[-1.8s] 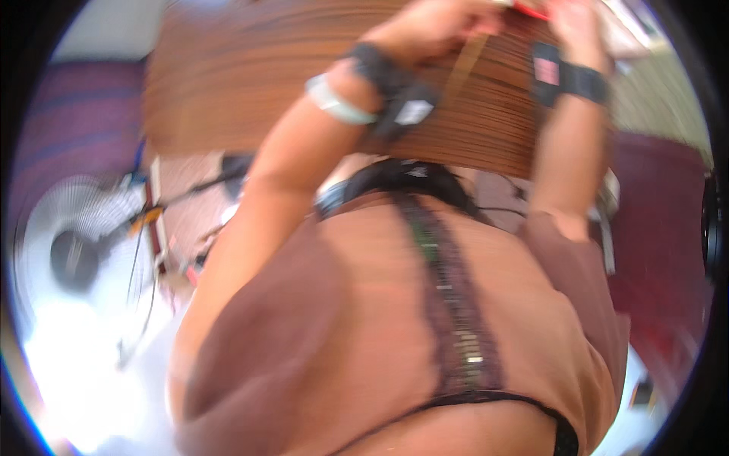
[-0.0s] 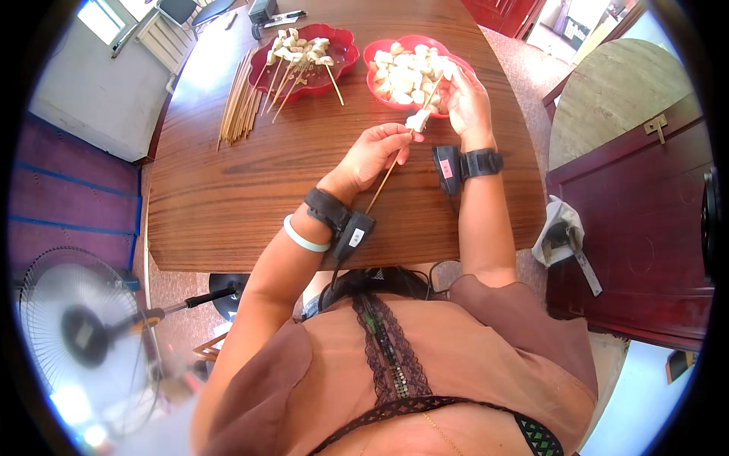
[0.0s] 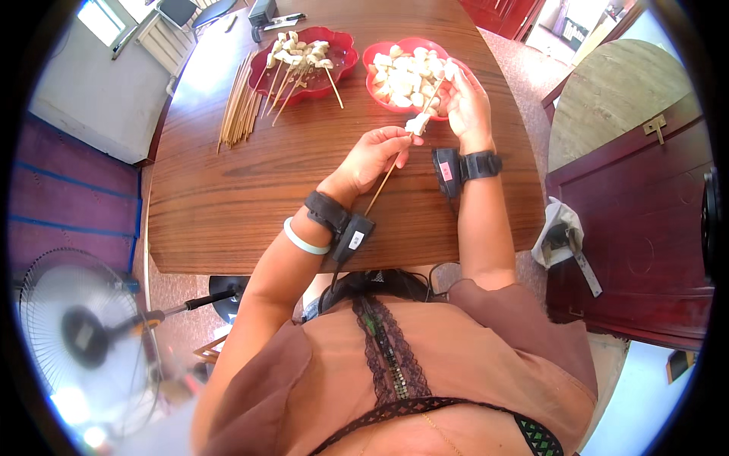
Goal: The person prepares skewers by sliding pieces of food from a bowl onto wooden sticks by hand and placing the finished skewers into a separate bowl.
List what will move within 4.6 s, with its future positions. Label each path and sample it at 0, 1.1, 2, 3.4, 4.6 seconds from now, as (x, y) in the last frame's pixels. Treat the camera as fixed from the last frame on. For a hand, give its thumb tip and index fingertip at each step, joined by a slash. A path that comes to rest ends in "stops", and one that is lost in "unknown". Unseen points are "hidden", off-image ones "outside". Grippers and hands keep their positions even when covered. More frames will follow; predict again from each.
wooden skewer: (403, 147) (403, 146) (406, 145) (410, 136) (409, 133)
white food piece: (450, 72) (443, 70) (440, 73) (429, 86) (427, 84)
right hand: (458, 70)/(451, 62) (451, 70)/(445, 60) (450, 69)/(436, 66) (433, 74)/(422, 85) (434, 74)/(421, 73)

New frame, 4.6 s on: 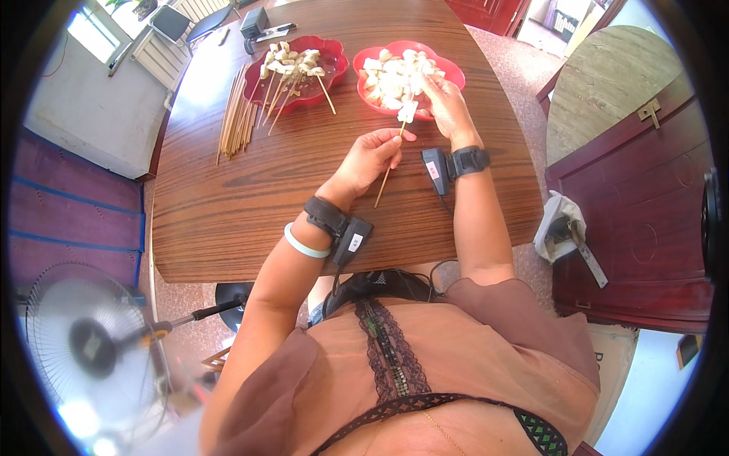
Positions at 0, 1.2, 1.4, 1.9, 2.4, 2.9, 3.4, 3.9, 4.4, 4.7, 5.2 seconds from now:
white food piece: (417, 85) (397, 87) (396, 87) (395, 91) (402, 95) (400, 93) (405, 93) (408, 93) stops
right hand: (422, 74)/(410, 75) (473, 85)/(463, 85) (472, 86)/(463, 88) (444, 75)/(445, 71) (424, 72)/(430, 69) (433, 51)/(427, 52) (431, 51)/(420, 60) (431, 51)/(423, 57) (431, 54)/(428, 50) stops

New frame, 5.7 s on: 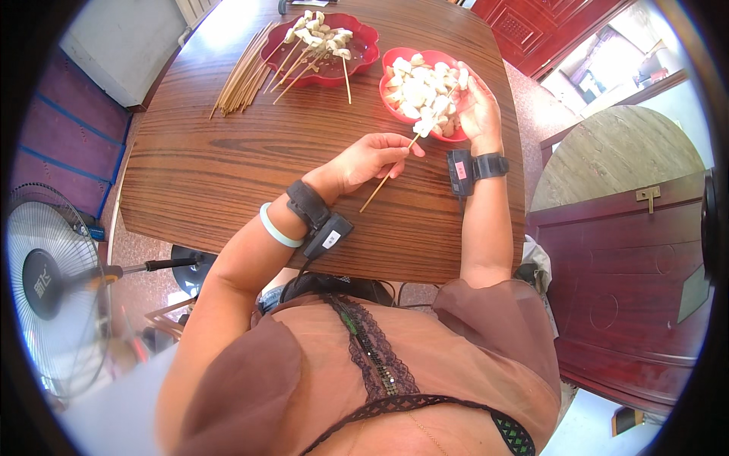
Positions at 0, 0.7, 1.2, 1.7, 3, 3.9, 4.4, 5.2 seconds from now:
wooden skewer: (410, 145) (409, 145) (409, 146) (410, 145) (409, 147) (410, 132) (404, 123) (305, 61)
white food piece: (462, 79) (458, 78) (454, 80) (456, 81) (449, 85) (465, 85) (464, 86) (343, 27)
right hand: (470, 78)/(462, 65) (468, 79)/(460, 66) (464, 79)/(456, 69) (468, 73)/(456, 73) (453, 76)/(444, 76) (476, 76)/(472, 75) (467, 70)/(461, 69) (469, 70)/(459, 67)

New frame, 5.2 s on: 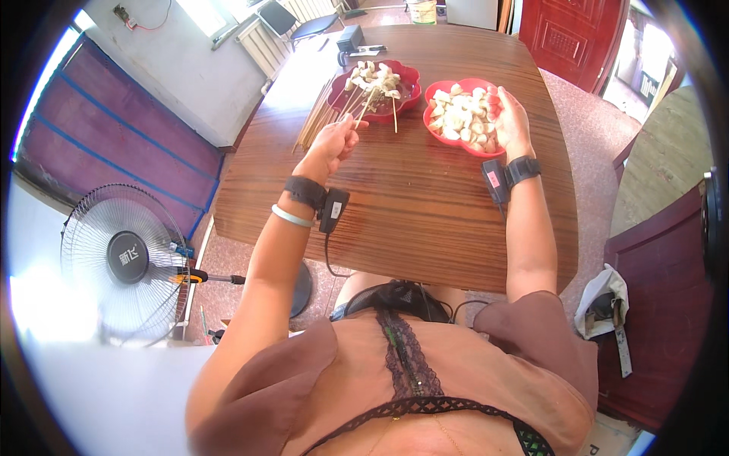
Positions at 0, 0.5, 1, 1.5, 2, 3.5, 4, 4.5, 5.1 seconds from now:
wooden skewer: hidden hidden hidden (320, 108) (381, 117) (449, 156) stops
left hand: (353, 119)/(367, 128) (294, 142)/(295, 149) (305, 124)/(296, 126) (304, 127)/(295, 129) (379, 128)/(386, 111) (436, 174)/(449, 174) stops
right hand: (501, 90)/(492, 90) (503, 85)/(499, 87) (506, 90)/(502, 93) (511, 94)/(506, 97) (482, 114)/(478, 99) (499, 100)/(492, 91) (498, 99)/(491, 90) (494, 95)/(486, 89) (494, 89)/(484, 94)

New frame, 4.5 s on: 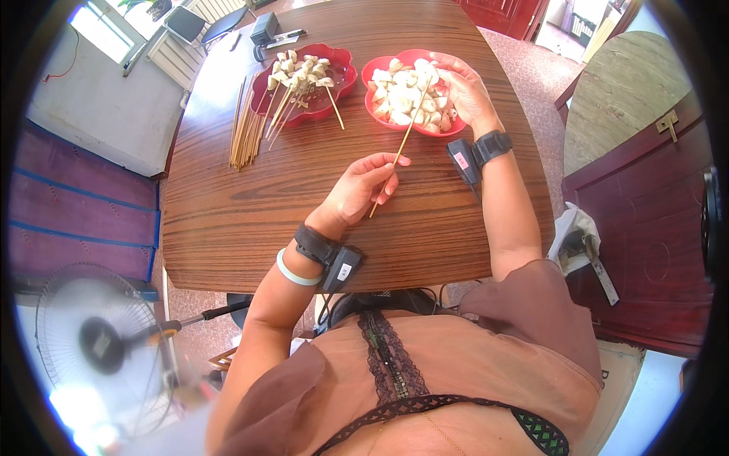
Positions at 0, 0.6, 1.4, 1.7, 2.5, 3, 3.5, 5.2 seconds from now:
white food piece: (431, 74) (436, 69) (429, 82) (418, 98) stops
right hand: (443, 65)/(432, 58) (442, 58)/(430, 65) (429, 76)/(422, 81) (419, 91)/(418, 98) (433, 67)/(426, 76) (437, 75)/(437, 69) (430, 85)/(429, 71) (441, 69)/(438, 64)

